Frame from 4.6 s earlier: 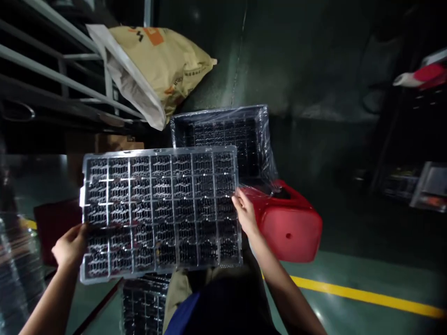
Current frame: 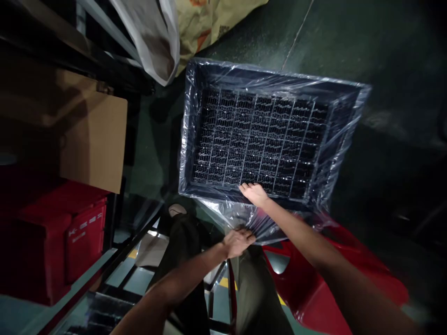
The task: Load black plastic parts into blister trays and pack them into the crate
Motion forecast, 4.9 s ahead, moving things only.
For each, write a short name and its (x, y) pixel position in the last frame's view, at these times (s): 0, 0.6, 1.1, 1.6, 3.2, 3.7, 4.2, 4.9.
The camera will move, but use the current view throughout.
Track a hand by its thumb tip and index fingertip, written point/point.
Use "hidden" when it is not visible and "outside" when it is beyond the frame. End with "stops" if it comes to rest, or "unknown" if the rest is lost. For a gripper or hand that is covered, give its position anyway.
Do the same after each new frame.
clear blister tray of black parts: hidden hidden hidden hidden hidden (425, 244) (287, 161) (278, 141)
clear plastic crate liner: (244, 219) (237, 226) hidden hidden (250, 219) stops
left hand: (252, 246)/(253, 239) (239, 277)/(243, 254) unknown
right hand: (241, 197)/(240, 190) (282, 206)/(287, 200) unknown

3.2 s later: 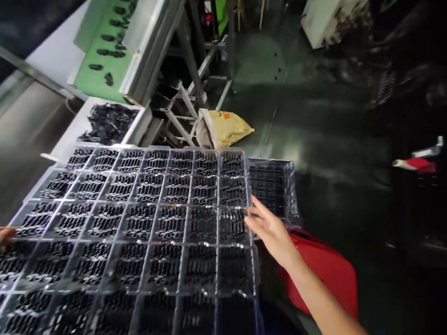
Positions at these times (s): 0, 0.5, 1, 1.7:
clear blister tray of black parts: (136, 228) (261, 186) (257, 186) (255, 180)

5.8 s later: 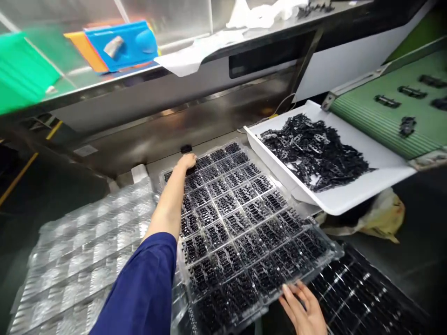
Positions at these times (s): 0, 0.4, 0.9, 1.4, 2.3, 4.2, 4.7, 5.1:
clear blister tray of black parts: (241, 226) (230, 211) (251, 217) (289, 280) outside (371, 319) (366, 315) (372, 314)
right hand: (286, 283)/(295, 278) (293, 279)/(300, 275) (320, 305)/(324, 293) outside outside outside outside outside

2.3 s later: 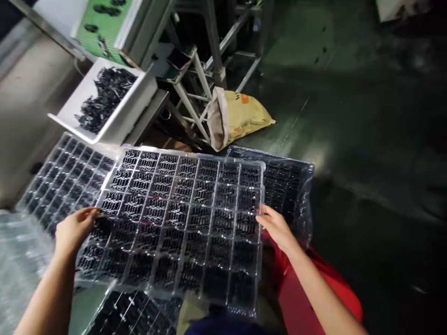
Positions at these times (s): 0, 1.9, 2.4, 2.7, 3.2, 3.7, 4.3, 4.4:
clear blister tray of black parts: (178, 221) (260, 188) (258, 188) (260, 185) stops
clear plastic crate liner: (304, 228) (304, 228) (304, 228) (304, 228) (304, 228) (255, 254) (254, 245) (256, 246)
left hand: (100, 210)/(100, 217) (223, 179)/(220, 179) (222, 179)/(218, 180) (221, 180)/(220, 179) (250, 210)/(252, 205) (291, 264)/(293, 260) (292, 262)/(301, 264) (291, 262)/(300, 263)
right hand: (254, 216)/(254, 205) (305, 190)/(307, 191) (303, 191)/(306, 191) (305, 186)/(308, 186) (292, 227)/(293, 225) (289, 237)/(289, 235) stops

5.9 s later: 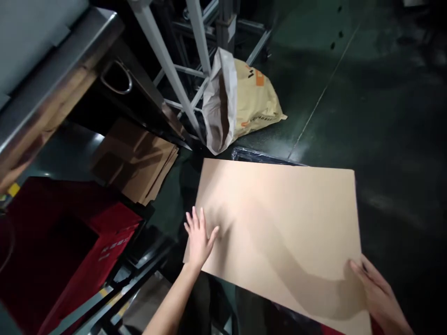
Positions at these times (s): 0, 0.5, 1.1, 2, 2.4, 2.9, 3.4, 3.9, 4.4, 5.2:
brown cardboard sheet: (276, 237) (287, 216) (274, 209) (276, 208) (277, 210) (277, 212) (274, 215) (280, 216) (286, 202) (279, 200)
left hand: (216, 228)/(202, 209) (246, 221)/(236, 205) (253, 188)/(245, 174) (261, 177)/(255, 163) (262, 176)/(256, 162) (277, 165)/(270, 159) (274, 168)/(268, 163) (273, 208)/(268, 191) (260, 248)/(267, 231) (247, 234)/(250, 219)
right hand: (351, 260)/(342, 239) (340, 240)/(341, 234) (298, 194)/(316, 185) (297, 186)/(316, 176) (300, 184)/(318, 174) (282, 171)/(288, 164) (277, 171)/(284, 166) (281, 170)/(290, 164) (287, 270)/(283, 248) (291, 246)/(298, 230)

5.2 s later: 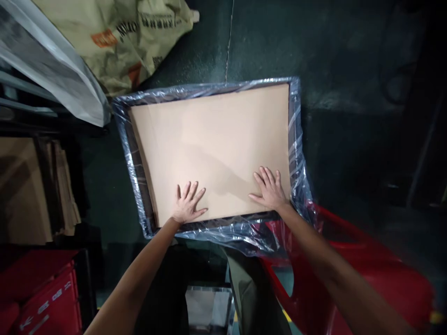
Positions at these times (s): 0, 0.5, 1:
brown cardboard sheet: (215, 154) (219, 164) (218, 166)
left hand: (203, 205)/(202, 188) (185, 130)/(175, 113) (186, 131)/(176, 114)
right hand: (250, 193)/(253, 173) (236, 120)/(253, 99) (253, 139)/(269, 121)

